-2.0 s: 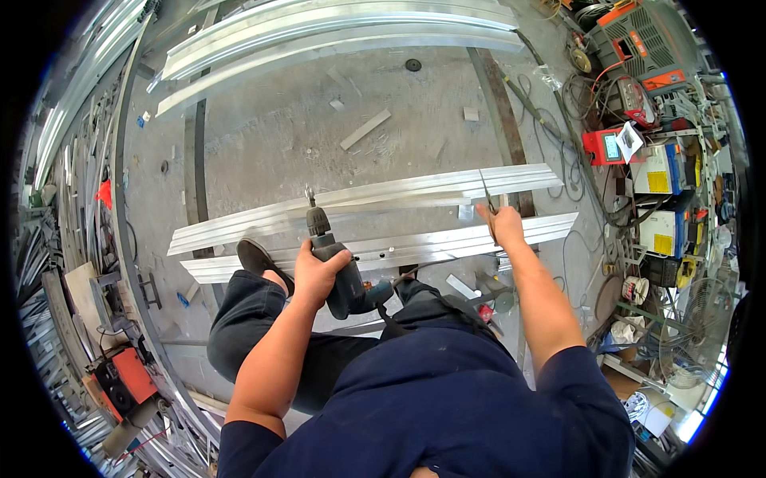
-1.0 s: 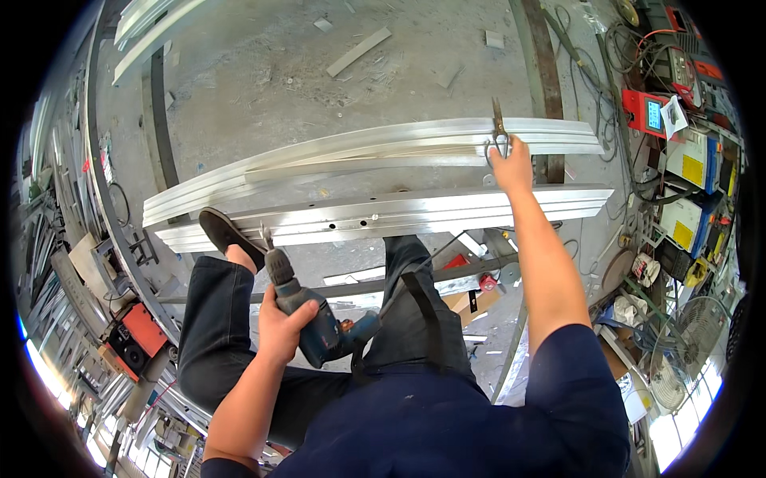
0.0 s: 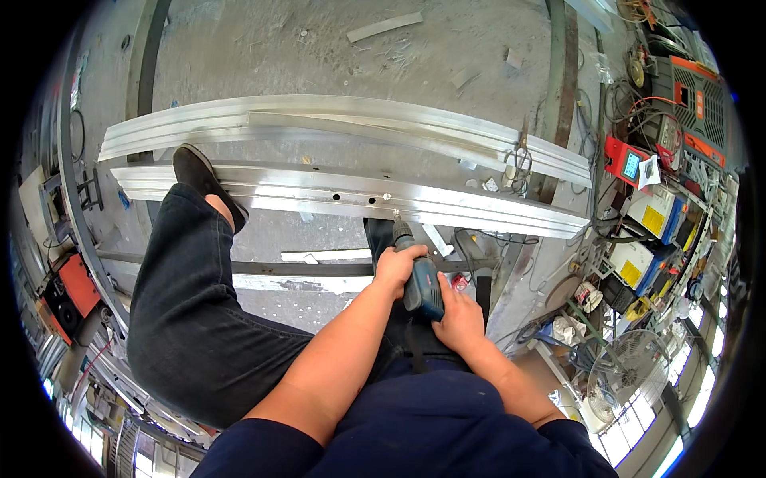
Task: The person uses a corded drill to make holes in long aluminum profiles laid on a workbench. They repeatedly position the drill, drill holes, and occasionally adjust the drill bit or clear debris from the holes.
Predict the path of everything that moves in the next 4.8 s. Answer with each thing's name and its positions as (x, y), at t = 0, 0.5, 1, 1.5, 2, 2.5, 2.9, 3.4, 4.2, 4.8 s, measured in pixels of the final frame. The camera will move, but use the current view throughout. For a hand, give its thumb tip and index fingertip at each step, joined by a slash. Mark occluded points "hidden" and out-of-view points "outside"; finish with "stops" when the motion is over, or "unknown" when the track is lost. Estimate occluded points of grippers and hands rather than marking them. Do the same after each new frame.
blue-gray corded drill: (419, 278) (421, 276) (423, 274) (423, 275) (423, 275) (426, 269) (429, 265) (432, 262) stops
left hand: (425, 246)/(413, 250) (426, 243)/(415, 247) (425, 241)/(414, 245) (426, 242)/(415, 247) (426, 240)/(415, 246) (428, 233)/(425, 243) (428, 226)/(431, 239) stops
right hand: (437, 320)/(442, 273) (439, 317)/(442, 270) (440, 314)/(443, 268) (440, 315)/(444, 268) (441, 314)/(444, 267) (447, 308)/(448, 258) (455, 303)/(451, 252) (456, 298)/(452, 247) stops

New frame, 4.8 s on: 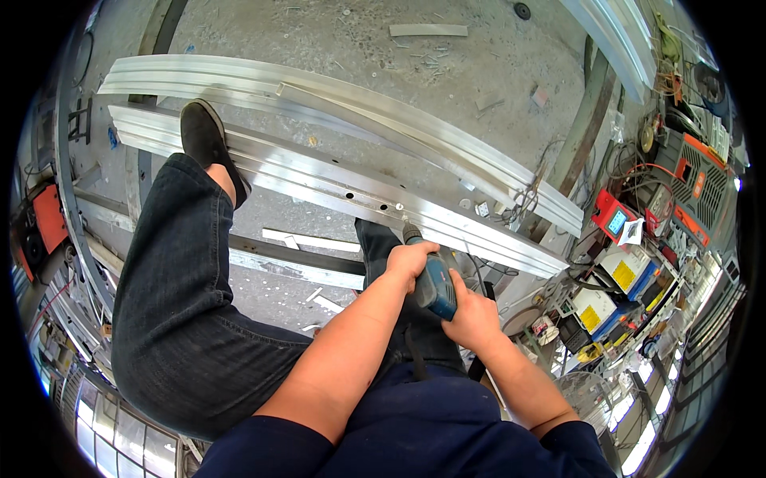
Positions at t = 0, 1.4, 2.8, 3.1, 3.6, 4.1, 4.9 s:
blue-gray corded drill: (432, 281) (446, 277) (462, 256) (463, 252) (464, 250) (457, 256) (446, 290)
left hand: (437, 243)/(434, 256) (443, 242)/(440, 256) (452, 224)/(451, 236) (451, 220)/(451, 233) (449, 218)/(450, 229) (445, 225)/(447, 237) (450, 257)/(432, 257)
right hand: (448, 319)/(455, 270) (467, 313)/(465, 266) (489, 289)/(475, 242) (492, 284)/(475, 240) (491, 281)/(473, 235) (484, 290)/(470, 244) (459, 334)/(468, 281)

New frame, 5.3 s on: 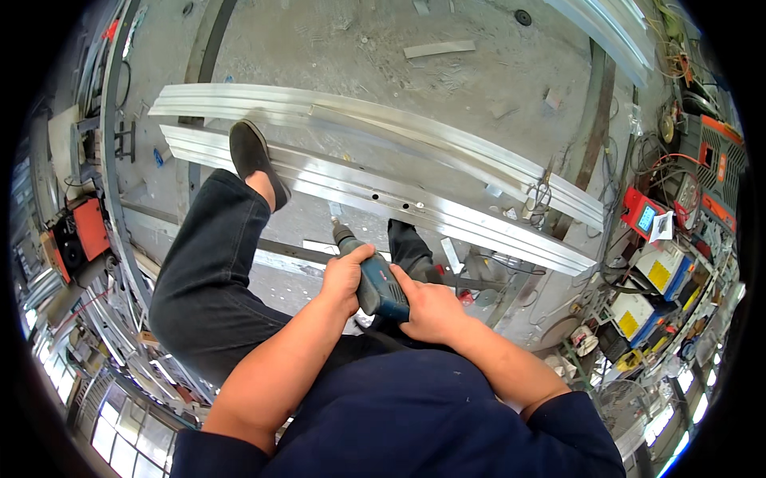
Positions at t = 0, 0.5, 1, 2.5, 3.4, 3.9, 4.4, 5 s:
blue-gray corded drill: (373, 280) (370, 261) (366, 256) (364, 254) (357, 247) (346, 237) (337, 234) (355, 243)
silver hole-cutting drill bit: (335, 220) (352, 203) (349, 197) (349, 195) (347, 194) (345, 188) (344, 187) (351, 194)
left hand: (372, 245)/(369, 254) (374, 236)/(372, 244) (369, 234)/(363, 242) (368, 232)/(362, 240) (362, 223)/(368, 235) (354, 212)/(361, 226) (346, 209)/(356, 224) (363, 218)/(371, 231)
right hand: (408, 321)/(398, 266) (393, 303)/(392, 253) (386, 303)/(387, 251) (381, 298)/(385, 249) (377, 285)/(379, 241) (365, 272)/(368, 228) (357, 268)/(360, 225) (376, 285)/(379, 233)

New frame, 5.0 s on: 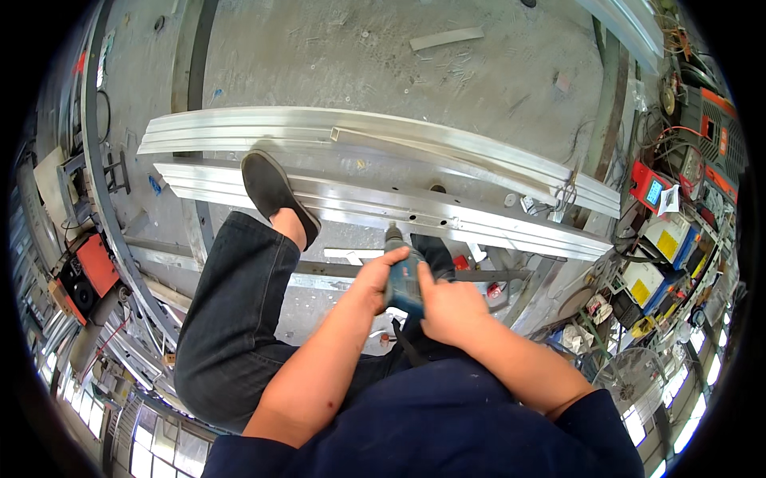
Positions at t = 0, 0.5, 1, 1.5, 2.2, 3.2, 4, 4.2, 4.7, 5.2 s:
blue-gray corded drill: (403, 275) (472, 286) (507, 297) (550, 287) (550, 289) (557, 290) (540, 297) (533, 297) (508, 308) (484, 315)
silver hole-cutting drill bit: (393, 223) (447, 226) (492, 247) hidden hidden hidden hidden (524, 266) (493, 276) (468, 274)
left hand: (408, 247)/(415, 257) (478, 259)/(474, 268) (514, 292)/(499, 294) unknown
right hand: (433, 317)/(429, 265) (485, 332)/(496, 279) (512, 332)/(527, 287) (548, 312)/(557, 286) (545, 315)/(556, 287) (550, 317)/(551, 293) (538, 328)/(546, 292) (533, 327)/(540, 291) (514, 337)/(519, 303) (487, 350)/(497, 317)

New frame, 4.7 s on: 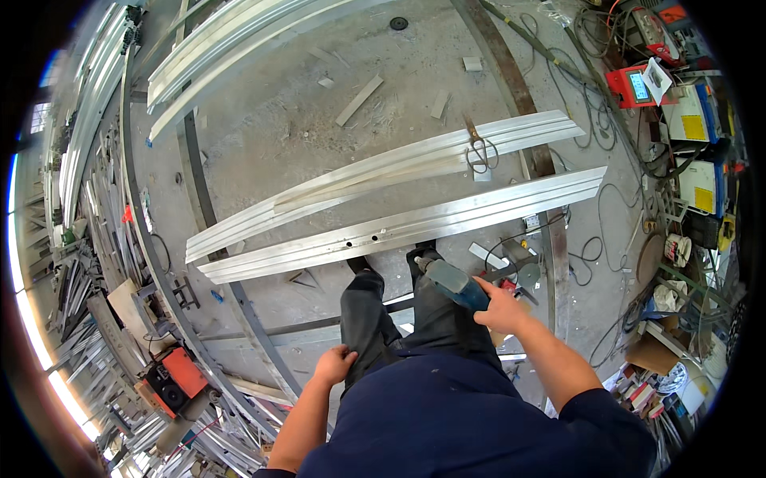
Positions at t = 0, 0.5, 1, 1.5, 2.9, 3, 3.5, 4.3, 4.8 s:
blue-gray corded drill: (456, 286) (434, 301) (415, 303) (406, 289) (361, 313) (369, 310) (406, 287) (421, 265) (423, 261)
silver hole-cutting drill bit: (418, 259) (403, 268) (391, 274) hidden (316, 305) (331, 296) hidden hidden hidden
left hand: (357, 353)/(348, 356) (348, 360)/(347, 358) (424, 338)/(420, 337) (376, 294)/(375, 294) (356, 321)/(351, 301) (366, 313)/(361, 300) (414, 271)/(411, 267) (431, 261)/(430, 255) (431, 256)/(434, 245)
right hand: (478, 314)/(473, 277) (447, 336)/(452, 300) (432, 336)/(433, 298) (424, 311)/(419, 278) (392, 305)/(379, 289) (398, 300)/(389, 282) (412, 286)/(409, 276) (430, 252)/(432, 246) (428, 256)/(429, 251)

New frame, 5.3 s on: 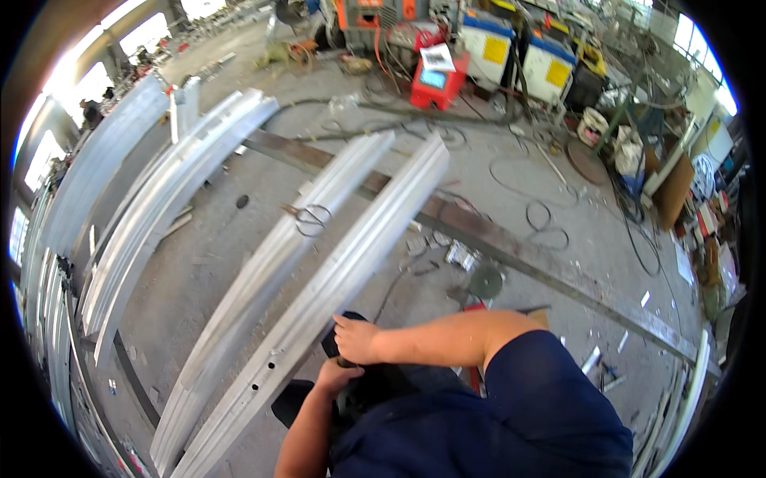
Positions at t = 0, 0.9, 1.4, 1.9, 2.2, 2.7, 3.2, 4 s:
blue-gray corded drill: (348, 385) (343, 379) (351, 388) (357, 393) (361, 391) (361, 376) (349, 380) (333, 403)
small dark drill bit: hidden hidden hidden hidden hidden hidden (417, 295) (339, 335)
left hand: (362, 372)/(358, 366) (362, 377)/(355, 375) (369, 382)/(356, 384) (372, 385)/(359, 390) (375, 385)/(361, 388) (376, 370)/(363, 370) (365, 375)/(355, 376) (344, 396)/(336, 392)
right hand: (348, 351)/(348, 344) (492, 270)/(492, 268) (424, 286)/(423, 285) (424, 279)/(424, 282) (423, 285)/(424, 286) (400, 319)/(400, 321) (417, 305)/(415, 303) (328, 345)/(328, 343)

